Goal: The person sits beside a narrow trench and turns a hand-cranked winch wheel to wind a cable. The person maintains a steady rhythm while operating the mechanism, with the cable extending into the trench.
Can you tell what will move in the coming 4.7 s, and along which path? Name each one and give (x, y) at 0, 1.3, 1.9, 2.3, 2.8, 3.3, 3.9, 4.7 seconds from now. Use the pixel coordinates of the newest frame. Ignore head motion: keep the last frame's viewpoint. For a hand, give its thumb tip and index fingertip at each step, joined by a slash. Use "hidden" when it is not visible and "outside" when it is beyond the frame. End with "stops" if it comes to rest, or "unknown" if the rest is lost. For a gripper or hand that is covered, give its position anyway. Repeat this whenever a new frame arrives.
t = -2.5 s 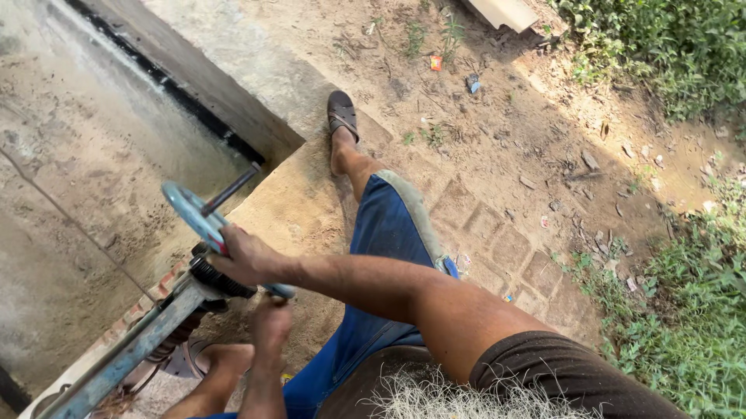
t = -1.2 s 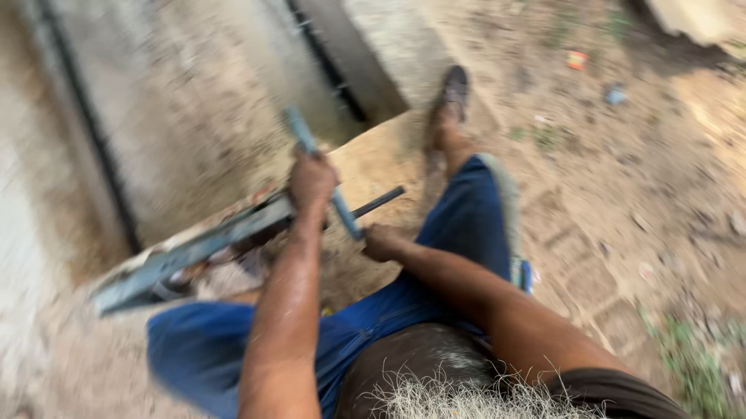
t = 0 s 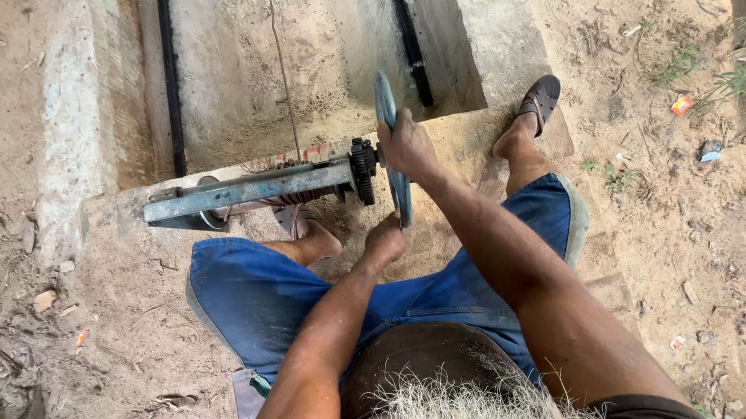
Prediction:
blue metal winch handwheel: (393, 149) (384, 146) (378, 140) (376, 145) (379, 142) stops
left hand: (400, 231)/(403, 211) (392, 110)/(373, 106) (403, 186)/(378, 162) (401, 210)/(376, 183) (384, 203)/(385, 208) (375, 84)/(364, 91) (389, 96)/(370, 93) (403, 199)/(392, 188)
right hand: (384, 122)/(394, 119) (403, 209)/(403, 210) (365, 92)/(376, 94) (362, 102)/(370, 109) (374, 150)/(383, 145) (377, 200)/(386, 200) (374, 219)/(380, 202) (381, 95)/(382, 105)

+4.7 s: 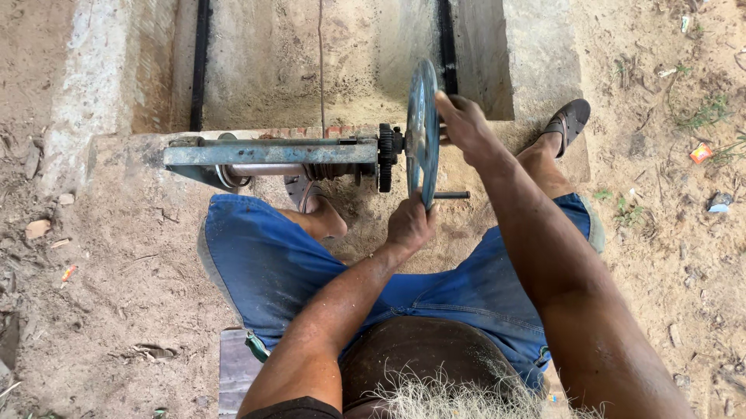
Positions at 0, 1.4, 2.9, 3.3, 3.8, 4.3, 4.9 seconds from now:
left hand: (437, 203)/(428, 190) (445, 74)/(428, 94) (445, 180)/(424, 156) (442, 195)/(431, 178) (399, 128)/(391, 115) (446, 83)/(426, 90) (447, 139)/(421, 117)
right hand: (441, 94)/(436, 104) (416, 208)/(421, 202) (425, 82)/(436, 84) (425, 105)/(436, 101) (425, 146)/(434, 133) (418, 176)/(431, 154) (480, 145)/(452, 161)

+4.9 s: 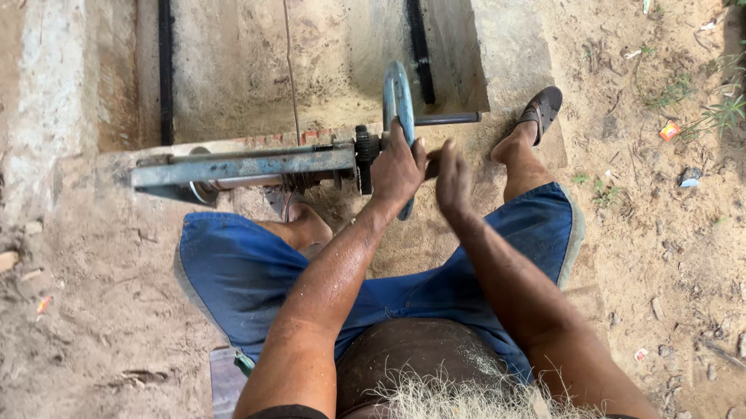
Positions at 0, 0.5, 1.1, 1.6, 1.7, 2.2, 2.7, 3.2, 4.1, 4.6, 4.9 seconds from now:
left hand: (420, 138)/(392, 117) (426, 191)/(405, 172) (408, 213)/(398, 206) (379, 94)/(372, 98) (396, 81)/(385, 96) (415, 133)/(400, 132) (415, 195)/(401, 181) (390, 223)/(392, 208) (415, 91)/(395, 103) (421, 144)/(401, 132) (415, 183)/(399, 169)
right hand: (454, 141)/(428, 159) (409, 89)/(416, 84) (394, 109)/(398, 111) (389, 181)/(394, 186) (385, 191)/(391, 192) (412, 191)/(412, 191) (388, 103)/(394, 109) (391, 154)/(394, 164) (407, 230)/(392, 200) (422, 148)/(417, 141) (412, 65)/(405, 85)

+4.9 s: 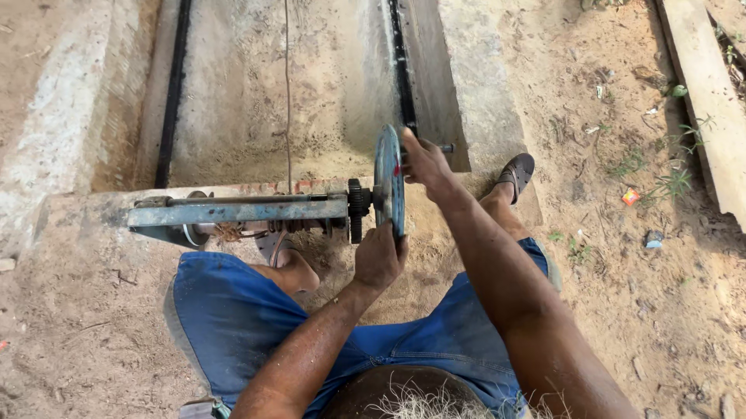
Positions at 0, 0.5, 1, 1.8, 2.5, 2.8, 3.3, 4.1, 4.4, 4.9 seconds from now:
left hand: (407, 238)/(392, 224) (375, 213)/(363, 197) (394, 132)/(365, 133) (411, 201)/(389, 180) (397, 262)/(390, 243) (390, 263)/(392, 257) (400, 145)/(391, 151) (408, 162)/(398, 168) (409, 165)/(392, 167) (406, 191)/(391, 185)
right hand: (407, 132)/(400, 148) (381, 179)/(404, 150) (388, 258)/(413, 215) (414, 201)/(415, 191) (380, 177)/(386, 173) (384, 196)/(388, 193) (379, 225)/(384, 217) (375, 247)/(380, 235) (383, 257)/(384, 249) (401, 166)/(400, 166)

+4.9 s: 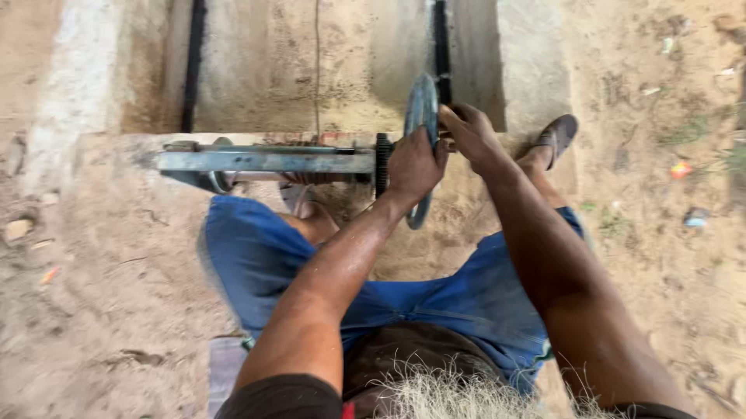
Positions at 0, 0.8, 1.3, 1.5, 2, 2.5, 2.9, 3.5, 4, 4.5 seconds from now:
left hand: (442, 142)/(425, 134) (438, 183)/(425, 168) (399, 134)/(389, 122) (413, 104)/(399, 94) (442, 89)/(424, 99) (442, 125)/(426, 126) (439, 159)/(419, 135) (438, 193)/(420, 166) (430, 218)/(422, 200) (400, 148)/(404, 154)
right hand: (439, 112)/(437, 112) (418, 107)/(425, 103) (419, 134)/(435, 113) (421, 153)/(434, 131) (412, 176)/(428, 149) (402, 204)/(402, 193) (446, 157)/(443, 153) (417, 114)/(434, 115) (419, 147)/(440, 142) (412, 200)/(437, 173)

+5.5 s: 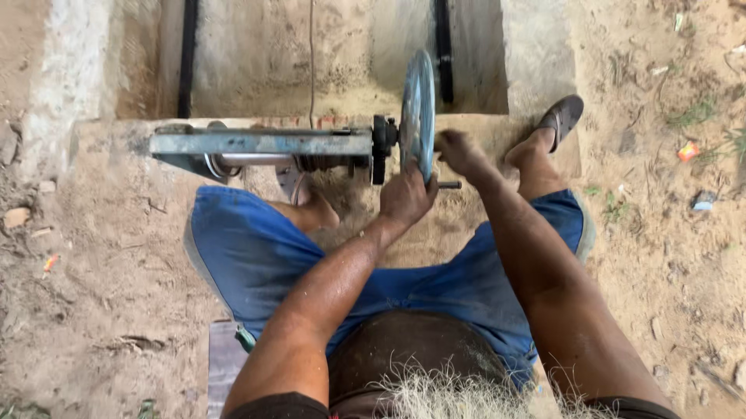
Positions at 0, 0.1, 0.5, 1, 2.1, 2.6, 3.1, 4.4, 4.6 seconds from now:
left hand: (435, 177)/(413, 163) (435, 183)/(413, 165) (429, 199)/(413, 184) (387, 154)/(389, 157) (437, 149)/(418, 134) (437, 190)/(420, 165) (404, 193)/(407, 192) (439, 187)/(423, 170) (427, 188)/(421, 182)
right hand: (432, 134)/(434, 136) (447, 100)/(436, 112) (414, 100)/(417, 99) (408, 169)/(415, 169) (425, 170)/(426, 165) (416, 89)/(418, 96) (416, 148)/(423, 135) (421, 96)/(433, 95) (418, 105)/(429, 112)

